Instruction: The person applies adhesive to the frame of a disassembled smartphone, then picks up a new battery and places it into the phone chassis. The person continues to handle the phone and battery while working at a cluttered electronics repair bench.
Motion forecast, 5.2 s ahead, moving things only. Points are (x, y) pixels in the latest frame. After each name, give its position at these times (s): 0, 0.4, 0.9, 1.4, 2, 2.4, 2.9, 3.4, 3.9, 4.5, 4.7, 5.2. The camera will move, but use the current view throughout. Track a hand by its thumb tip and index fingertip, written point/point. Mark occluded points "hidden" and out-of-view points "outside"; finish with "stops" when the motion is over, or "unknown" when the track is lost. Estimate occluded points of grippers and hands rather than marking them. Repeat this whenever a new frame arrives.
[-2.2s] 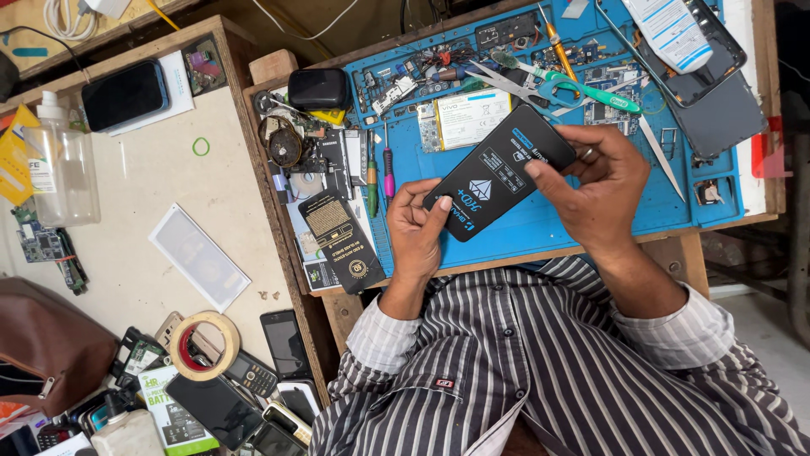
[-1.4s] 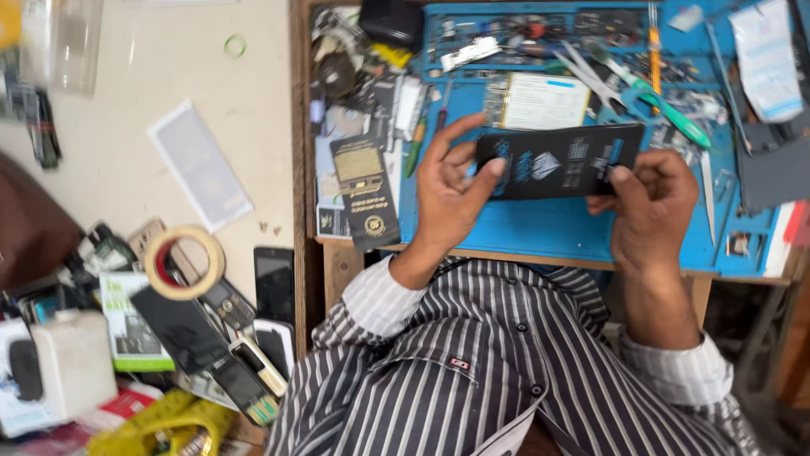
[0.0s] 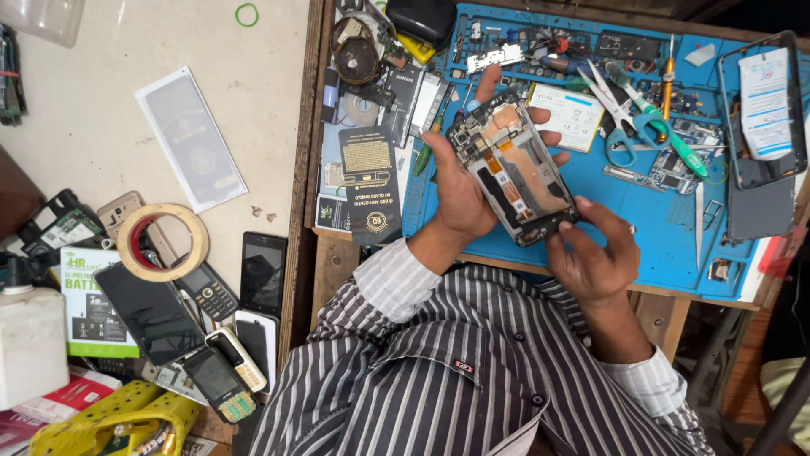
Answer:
disassembled smartphone chassis: (513, 168) (526, 157) (500, 152) (512, 154) (524, 165) (527, 169) (525, 166) (503, 151) (512, 149) (525, 155) stops
left hand: (423, 133)/(496, 76) (463, 113)/(545, 105) (436, 107)/(521, 97) (453, 111)/(535, 101) (478, 133)/(553, 120) (482, 134)/(557, 123) (475, 125)/(553, 118) (440, 112)/(521, 95) (446, 115)/(532, 97) (466, 130)/(540, 101) (467, 133)/(541, 102) (484, 145)/(544, 106)
right hand: (557, 220)/(566, 223) (545, 188)/(556, 167) (551, 232)/(551, 243) (532, 232)/(541, 215) (527, 227)/(528, 211) (528, 226)/(533, 219) (535, 225)/(538, 223) (645, 217)/(649, 221) (561, 219)/(582, 208) (526, 194)/(550, 183) (522, 187)/(546, 178) (519, 185)/(535, 165)

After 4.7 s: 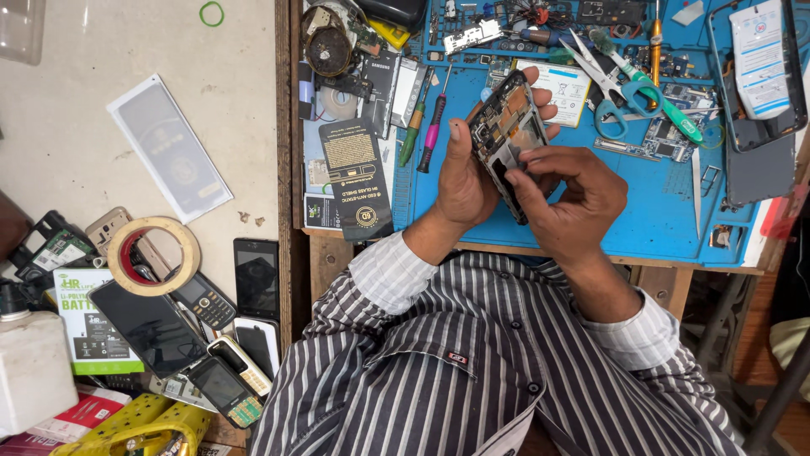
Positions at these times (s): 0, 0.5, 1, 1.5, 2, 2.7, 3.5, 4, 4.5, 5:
disassembled smartphone chassis: (511, 142) (516, 141) (516, 143) (516, 148) (520, 147) (524, 144) (523, 145) (529, 146) (521, 146) (501, 159)
left hand: (447, 124)/(524, 82) (464, 136)/(529, 86) (475, 140)/(529, 88) (479, 147)/(526, 88) (481, 145)/(528, 86) (491, 148)/(531, 90) (492, 150)/(531, 90) (491, 163)/(535, 88) (471, 152)/(527, 89) (429, 105)/(526, 89)
right hand: (511, 174)/(534, 163) (507, 172)/(521, 150) (510, 175)/(523, 151) (513, 171)/(523, 152) (514, 170)/(525, 149) (520, 166)/(529, 149) (517, 170)/(526, 151) (516, 191)/(530, 154) (498, 202)/(523, 153) (644, 138)/(667, 132)

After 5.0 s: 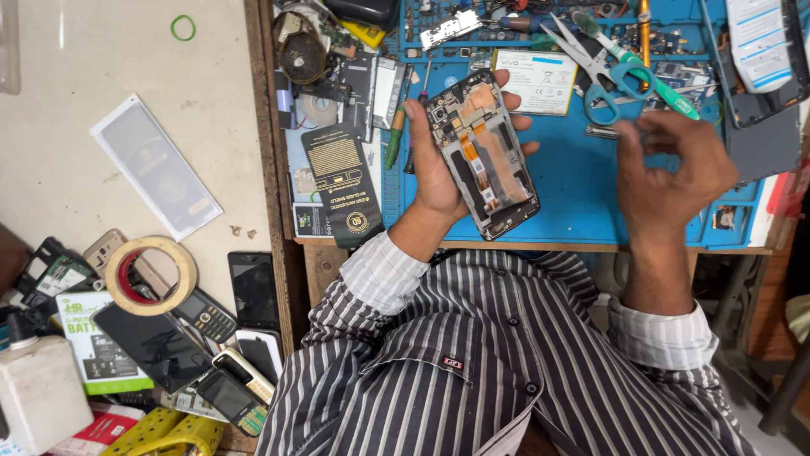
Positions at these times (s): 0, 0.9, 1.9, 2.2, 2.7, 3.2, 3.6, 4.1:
disassembled smartphone chassis: (482, 155) (499, 155) (510, 164) (507, 163) (508, 159) (514, 163) (504, 161) (498, 146)
left hand: (403, 106)/(502, 82) (431, 103)/(523, 85) (457, 119)/(541, 104) (445, 108)/(535, 91) (439, 101)/(534, 85) (458, 114)/(542, 94) (439, 104)/(531, 84) (423, 141)/(503, 76)
right hand: (627, 123)/(650, 115) (477, 265)/(499, 176) (466, 252)/(506, 159) (534, 176)/(553, 134) (482, 249)/(508, 175) (468, 249)/(508, 155) (520, 193)/(534, 141) (516, 186)/(535, 156)

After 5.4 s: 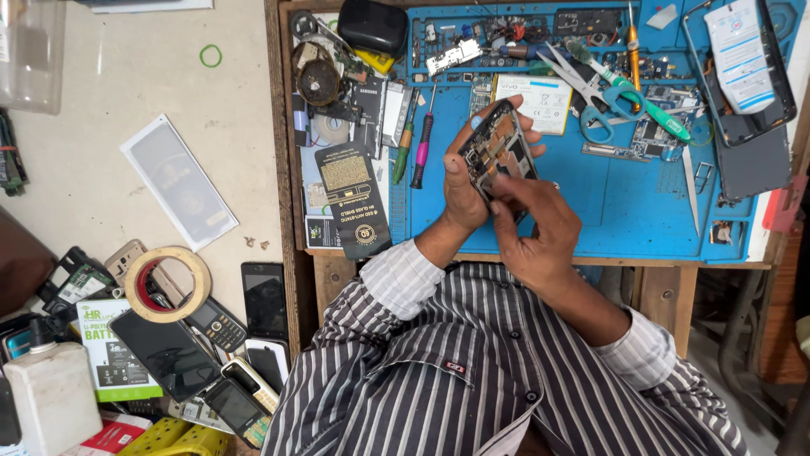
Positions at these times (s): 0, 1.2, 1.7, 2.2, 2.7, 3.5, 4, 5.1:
disassembled smartphone chassis: (500, 160) (490, 159) (499, 173) (503, 178) (486, 160) (495, 155) (497, 211) (505, 192)
white and blue adhesive tube: (740, 58) (740, 58) (740, 58) (740, 58) (740, 58) (751, 61) (535, 177) (544, 161)
left hand: (449, 163)/(514, 102) (415, 133)/(500, 95) (434, 119)/(527, 108) (448, 123)/(535, 119) (417, 117)/(508, 97) (420, 112)/(520, 101) (431, 149)/(537, 148) (426, 134)/(527, 127)
right hand: (494, 202)/(503, 181) (489, 243)/(496, 218) (506, 232)/(502, 196) (486, 270)/(497, 177) (483, 269)/(494, 218) (742, 131)/(765, 104) (546, 195)/(566, 170) (590, 196)/(602, 196)

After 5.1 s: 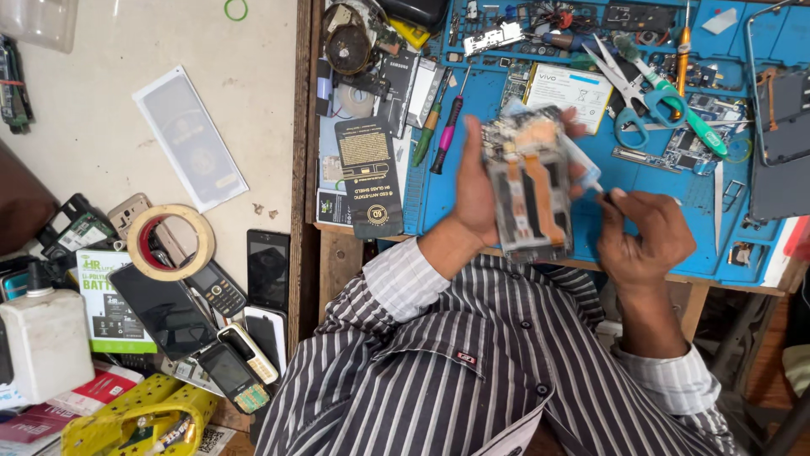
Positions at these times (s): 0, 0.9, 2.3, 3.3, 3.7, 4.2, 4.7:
disassembled smartphone chassis: (526, 184) (525, 165) (527, 159) (513, 149) (515, 150) (520, 157) (503, 145)
white and blue adhesive tube: (573, 155) (709, 202) (558, 222) (552, 241) (588, 203) (585, 194) (585, 219)
left hand: (452, 115)/(557, 118) (465, 99)/(567, 106) (466, 106)/(563, 104) (446, 100)/(543, 92) (456, 109)/(537, 86) (466, 111)/(546, 95) (443, 104)/(525, 80)
right hand: (610, 197)/(623, 197) (685, 198)/(681, 185) (544, 200)/(544, 180) (543, 227)/(540, 205) (586, 181)/(588, 159) (584, 169)/(585, 147) (581, 200)/(581, 177)

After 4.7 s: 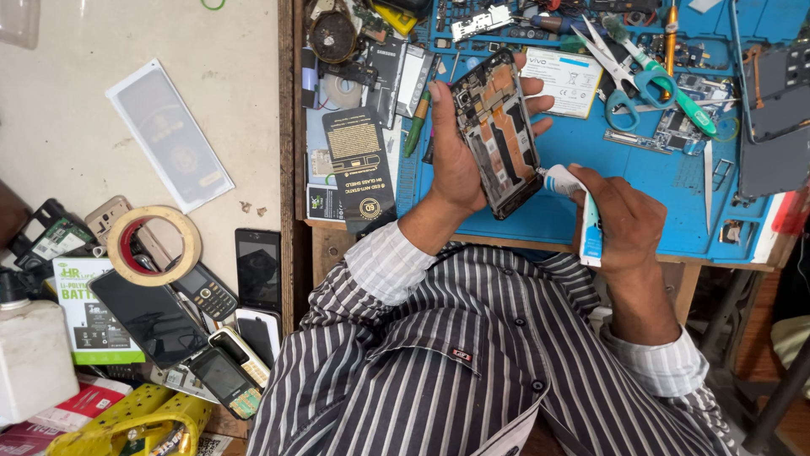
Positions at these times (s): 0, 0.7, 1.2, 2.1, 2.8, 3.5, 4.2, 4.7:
disassembled smartphone chassis: (496, 133) (485, 137) (446, 130) (466, 128) (477, 135) (491, 137) (484, 143) (466, 134)
white and blue adhesive tube: (581, 208) (681, 186) (686, 136) hidden (675, 140) (675, 140) (675, 140) hidden
left hand: (433, 92)/(517, 66) (415, 92)/(503, 59) (358, 90)/(456, 52) (390, 92)/(484, 57) (405, 91)/(504, 68) (434, 122)/(516, 79) (410, 89)/(511, 73) (390, 82)/(494, 58)
right hand: (576, 188)/(576, 164) (646, 179)/(651, 172) (694, 155)/(733, 141) (552, 118)/(573, 77) (538, 153)/(530, 146) (528, 157)/(535, 152) (531, 168)/(535, 164) (568, 98)/(588, 54)

